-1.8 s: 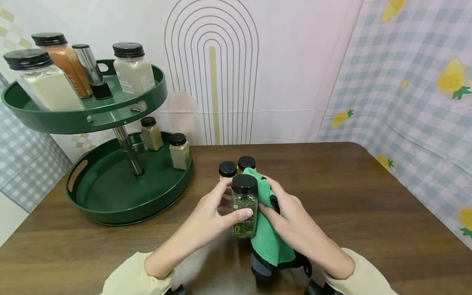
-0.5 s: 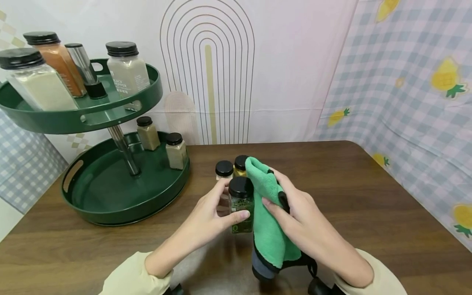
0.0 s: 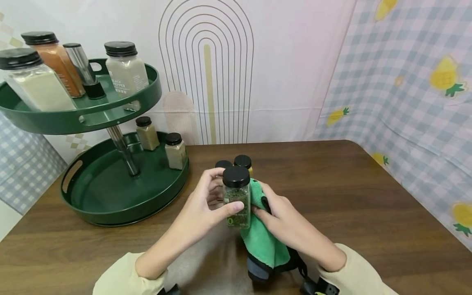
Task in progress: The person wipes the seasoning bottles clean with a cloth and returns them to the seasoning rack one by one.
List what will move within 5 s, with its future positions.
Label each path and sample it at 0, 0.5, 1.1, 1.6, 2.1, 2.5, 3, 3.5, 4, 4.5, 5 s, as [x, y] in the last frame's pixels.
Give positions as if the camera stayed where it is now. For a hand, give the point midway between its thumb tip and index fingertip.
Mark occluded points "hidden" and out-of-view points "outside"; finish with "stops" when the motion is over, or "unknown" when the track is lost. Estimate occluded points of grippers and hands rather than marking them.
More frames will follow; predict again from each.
green cloth with black trim: [262, 234] [266, 218] [260, 232] [267, 214] [261, 233] [267, 217] [263, 230] [265, 222] [262, 231] [265, 226] [267, 236]
left hand: [238, 189] [232, 182] [237, 186] [240, 191] [237, 188] [241, 193] [237, 193] [240, 198] [241, 201] [243, 200] [242, 195]
right hand: [252, 193] [262, 180] [253, 190] [264, 177] [253, 193] [261, 182] [252, 191] [256, 184] [250, 192] [255, 188] [252, 194]

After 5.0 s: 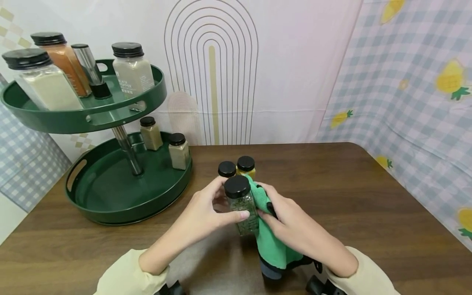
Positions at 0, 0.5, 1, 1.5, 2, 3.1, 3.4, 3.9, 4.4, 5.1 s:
glass jar of green herbs with black lid: [241, 205] [236, 189] [237, 196] [232, 190] [234, 193] [234, 190] [235, 191] stops
green cloth with black trim: [270, 238] [272, 218] [274, 210] [268, 214] [267, 218] [268, 220] [271, 222] [273, 218] [273, 224] [270, 225]
left hand: [246, 196] [231, 186] [239, 193] [234, 189] [238, 192] stops
right hand: [256, 195] [269, 180] [272, 179] [265, 183] [266, 182] [265, 188] [266, 187] [268, 185] [268, 187] [263, 190]

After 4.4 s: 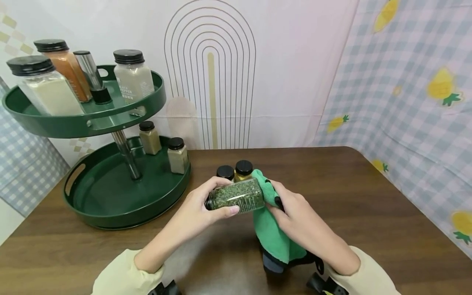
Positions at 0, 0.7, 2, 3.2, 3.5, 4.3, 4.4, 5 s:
glass jar of green herbs with black lid: [236, 197] [234, 196] [231, 195] [230, 193] [231, 193] [228, 190] [228, 190] [232, 193]
left hand: [237, 195] [236, 195] [234, 193] [234, 193] [234, 192] [231, 188] [231, 189] [234, 192]

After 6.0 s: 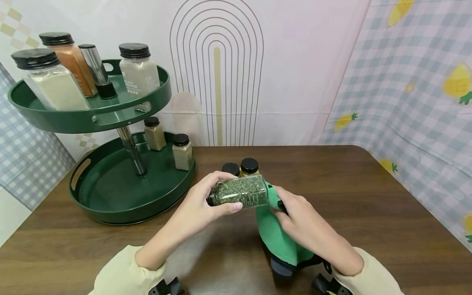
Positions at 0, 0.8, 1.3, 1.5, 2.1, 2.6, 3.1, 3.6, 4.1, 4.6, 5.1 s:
left hand: [241, 192] [240, 191] [240, 191] [241, 191] [243, 193] [240, 190] [241, 190] [248, 198] [248, 198] [249, 199] [245, 196]
right hand: [268, 195] [270, 194] [273, 195] [275, 195] [270, 195] [274, 198] [270, 193] [277, 187] [276, 189] [278, 187] [276, 193]

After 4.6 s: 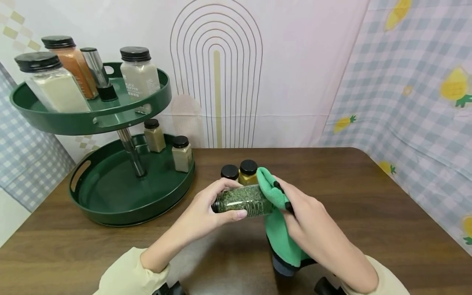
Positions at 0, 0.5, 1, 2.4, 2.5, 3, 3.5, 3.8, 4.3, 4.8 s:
glass jar of green herbs with black lid: [242, 201] [239, 199] [242, 201] [238, 197] [238, 198] [243, 200] [234, 192] [243, 200] stops
green cloth with black trim: [278, 225] [275, 228] [277, 224] [274, 229] [275, 232] [274, 231] [270, 238] [274, 235] stops
left hand: [247, 200] [244, 197] [247, 200] [243, 197] [242, 195] [245, 198] [238, 191] [245, 197] stops
right hand: [277, 189] [275, 194] [275, 189] [274, 193] [276, 196] [274, 193] [269, 201] [274, 194] stops

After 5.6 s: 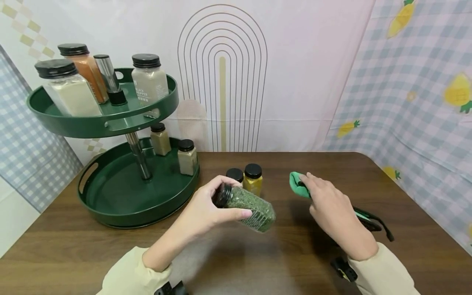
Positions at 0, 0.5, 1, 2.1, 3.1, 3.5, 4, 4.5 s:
glass jar of green herbs with black lid: [246, 206] [231, 196] [201, 178] [154, 178] [164, 181] [168, 180] [168, 178] [168, 183]
green cloth with black trim: [300, 187] [317, 216] [313, 233] stops
wide round green turntable tray of the spice rack: [139, 185] [139, 185] [139, 185] [135, 200] [121, 179] stops
left hand: [246, 199] [235, 186] [207, 166] [160, 170] [171, 175] [173, 176] [169, 172] [179, 155]
right hand: [308, 189] [278, 224] [255, 182] [171, 208] [183, 199] [185, 200] [185, 202] [207, 192]

